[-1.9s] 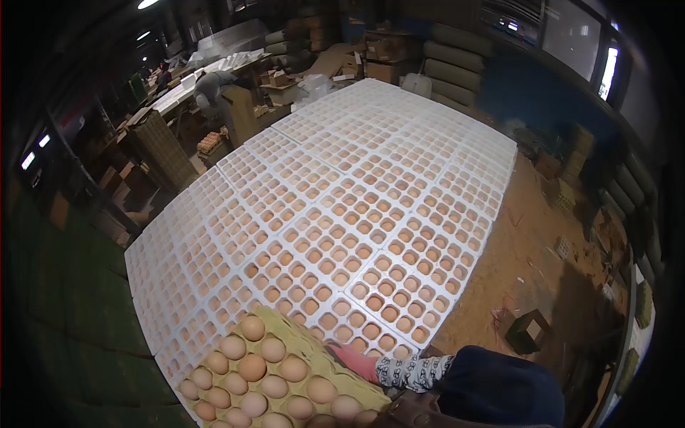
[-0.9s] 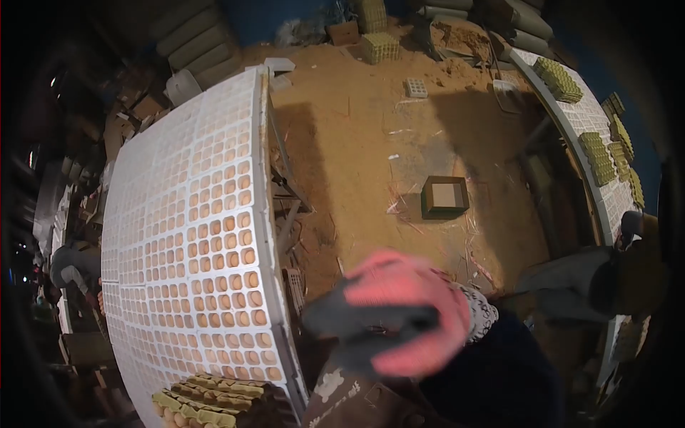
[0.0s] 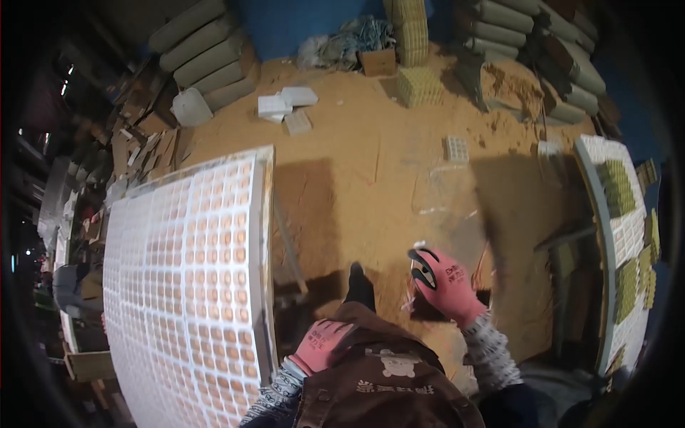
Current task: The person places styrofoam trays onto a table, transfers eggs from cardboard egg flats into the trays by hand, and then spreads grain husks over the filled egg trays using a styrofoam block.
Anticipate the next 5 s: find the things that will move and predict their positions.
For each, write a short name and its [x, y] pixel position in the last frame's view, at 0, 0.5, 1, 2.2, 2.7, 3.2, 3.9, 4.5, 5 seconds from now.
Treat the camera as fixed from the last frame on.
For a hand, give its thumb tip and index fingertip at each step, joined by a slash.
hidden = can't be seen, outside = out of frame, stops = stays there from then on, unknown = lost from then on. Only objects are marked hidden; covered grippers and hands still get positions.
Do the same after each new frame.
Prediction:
white styrofoam egg tray: [274, 106] [274, 106] [274, 106] [287, 113] [272, 122] [284, 117] [346, 134] [415, 159] [446, 197]
white styrofoam egg tray: [300, 96] [300, 96] [300, 96] [290, 85] [301, 125] [310, 120] [336, 121] [378, 149] [347, 308]
white styrofoam egg tray: hidden [278, 111] [278, 111] [278, 111] [279, 115] [285, 100] [306, 117] [344, 169] [377, 297]
left hand: [349, 347]/[351, 323] [321, 138]/[322, 125] [309, 91]/[302, 93] [292, 118]/[290, 125] [294, 122]/[294, 127] [307, 110]/[307, 118] [358, 123]/[365, 131] [403, 149]/[412, 152] [449, 193]/[455, 207]
right hand: [425, 284]/[427, 260] [445, 230]/[449, 230] [358, 41]/[363, 41] [293, 62]/[287, 64] [279, 102]/[269, 102] [279, 95]/[270, 95] [310, 93]/[306, 99] [359, 134]/[353, 143] [331, 287]/[338, 291]

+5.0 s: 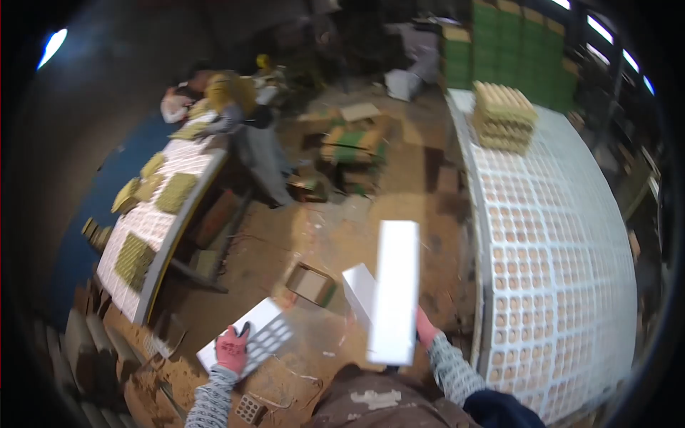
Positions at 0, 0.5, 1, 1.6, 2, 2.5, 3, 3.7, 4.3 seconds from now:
white styrofoam egg tray: [248, 340] [348, 207] [526, 175] [557, 183] [558, 184] [559, 184] [564, 197] stops
white styrofoam egg tray: [394, 291] [495, 214] [567, 244] [568, 222] stops
white styrofoam egg tray: [362, 295] [542, 235] [579, 287] [587, 254] [580, 257] stops
left hand: [244, 344]/[247, 329] [329, 201]/[327, 186] [518, 157]/[520, 149] [543, 192]/[551, 185] [543, 192]/[552, 188] [541, 191]/[551, 188] [477, 277]/[493, 290] outside outside
right hand: [403, 311]/[398, 308] [522, 220]/[527, 228] [574, 254]/[574, 269] [569, 239]/[582, 240] [563, 243]/[578, 253] [573, 245]/[584, 258] [377, 333]/[374, 340] outside outside

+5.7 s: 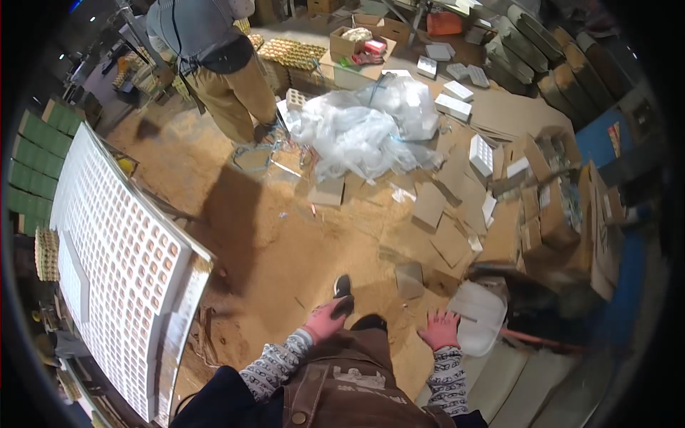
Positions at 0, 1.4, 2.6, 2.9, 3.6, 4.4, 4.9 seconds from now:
white styrofoam egg tray: hidden hidden hidden hidden [325, 198] [260, 152] [167, 280]
white styrofoam egg tray: hidden hidden hidden [337, 189] [352, 207] [351, 150] [298, 96]
large clear plastic bag: [364, 128] [337, 142] [337, 173] [324, 178] [305, 177] stops
tangled blue plastic twine: [387, 112] [387, 112] [387, 112] [332, 173] [337, 160] stops
left hand: [341, 312]/[344, 296] [305, 213]/[292, 216] [322, 197]/[311, 198] [270, 160]/[264, 162] [325, 218]/[314, 215] [275, 171]/[259, 153] [179, 316]/[189, 306]
right hand: [419, 321]/[429, 308] [320, 227]/[319, 225] [340, 178]/[340, 172] [335, 151]/[339, 146] [375, 199]/[364, 193] [389, 139]/[388, 136] [299, 91]/[291, 86]

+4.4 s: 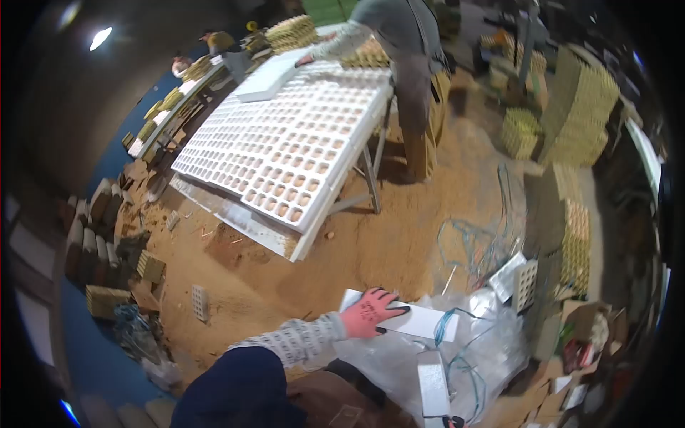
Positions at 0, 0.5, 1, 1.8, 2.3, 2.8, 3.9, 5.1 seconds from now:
white styrofoam egg tray: [400, 317] [244, 253] [225, 193] [249, 142] [254, 137] stops
white styrofoam egg tray: [433, 387] [468, 359] [277, 123] [281, 104] stops
large clear plastic bag: [455, 358] [455, 358] [455, 358] [455, 358] [455, 358] [432, 315] [371, 294] [371, 294]
tangled blue plastic twine: [455, 348] [455, 348] [455, 348] [455, 348] [455, 348] [455, 348] [455, 348] [424, 346]
left hand: [384, 332]/[405, 308] [211, 258]/[229, 261] [207, 208]/[214, 208] [234, 155]/[233, 161] [350, 307]/[365, 287] [401, 331]/[410, 317] [408, 307]/[413, 297] [370, 323]/[372, 299]
right hand: [440, 426]/[450, 420] [477, 357]/[491, 337] [302, 130]/[307, 119] [352, 198]/[353, 188] [420, 364]/[432, 363] [412, 334]/[425, 325] [443, 317]/[451, 313] [444, 382]/[445, 379]

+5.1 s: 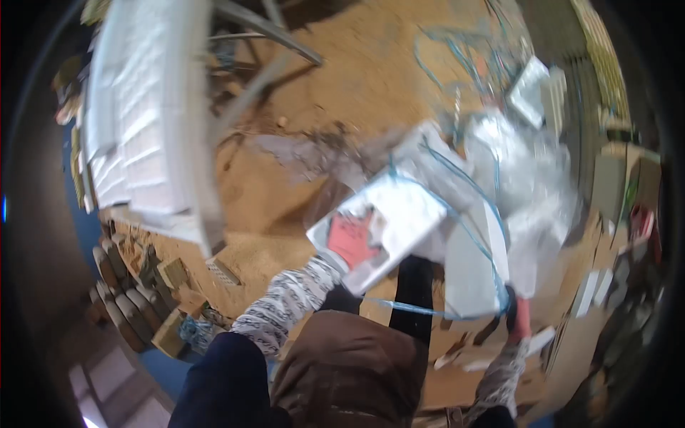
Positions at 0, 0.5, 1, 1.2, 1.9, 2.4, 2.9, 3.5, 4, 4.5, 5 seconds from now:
white styrofoam egg tray: [377, 228] [250, 257] [130, 322] [158, 345] [96, 338] [64, 238] [111, 179] hidden hidden hidden [118, 164]
white styrofoam egg tray: [474, 262] [602, 202] [118, 83] [96, 125] [103, 135] [96, 59] [113, 40] stops
white styrofoam egg tray: hidden hidden hidden hidden hidden hidden hidden [502, 141] [523, 141] [514, 145] [513, 144]
large clear plastic bag: [492, 198] [492, 198] [492, 198] [492, 198] [492, 198] [492, 198] [492, 198] [468, 192] [465, 191] [466, 179] [478, 228]
tangled blue plastic twine: [466, 230] [396, 189] [128, 220] [138, 263] [71, 255] [110, 220] [283, 115] [395, 128] [376, 138] [348, 122] [334, 273]
left hand: [378, 249]/[366, 209] [263, 313]/[245, 263] [146, 354]/[164, 331] [157, 344]/[166, 314] [117, 364]/[125, 336] [82, 266]/[84, 250] [101, 208]/[94, 203] [343, 218]/[336, 210] [276, 262]/[272, 254] [401, 135]/[405, 104] [491, 323]/[499, 309]
right hand: [507, 293]/[506, 284] [579, 270]/[584, 246] [86, 173]/[90, 128] [89, 206]/[71, 169] [130, 140]/[146, 93] [106, 36]/[122, 41] [460, 202]/[467, 199] [510, 173]/[517, 167] [519, 177]/[532, 169] [521, 172]/[524, 158] [535, 182]/[535, 165]

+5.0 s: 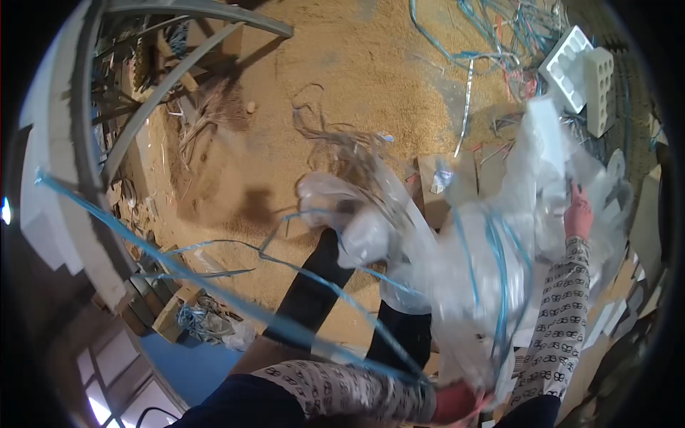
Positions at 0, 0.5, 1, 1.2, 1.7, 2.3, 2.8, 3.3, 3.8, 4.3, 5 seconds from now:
white styrofoam egg tray: [61, 145] [61, 145] [61, 145] [61, 145] [61, 145] [61, 145] [61, 145] [61, 145] [45, 189] [45, 186] [49, 153]
white styrofoam egg tray: [48, 225] [48, 225] [48, 225] [48, 225] [48, 225] [48, 225] [40, 194] [59, 228] [60, 237] [45, 200] [52, 168]
white styrofoam egg tray: hidden hidden hidden hidden hidden hidden hidden hidden hidden [71, 286] [63, 173]
white styrofoam egg tray: [546, 144] [483, 193] [495, 199] [533, 169] [550, 165] hidden hidden hidden hidden [94, 338] [69, 201]
large clear plastic bag: [482, 267] [480, 273] [441, 270] [441, 270] [441, 270] [441, 270] [441, 270] [441, 270] [441, 270] hidden hidden
tangled blue plastic twine: [273, 316] [260, 261] [188, 313] [181, 260] [181, 260] [181, 260] [181, 260] hidden hidden hidden hidden
left hand: [468, 399]/[483, 382] [288, 334]/[287, 307] [174, 348]/[172, 338] [159, 346]/[166, 340] [77, 263]/[55, 244] unknown
right hand: [570, 205]/[573, 180] [500, 211]/[512, 191] [496, 235]/[510, 212] [544, 204]/[554, 193] [552, 223]/[570, 189] unknown

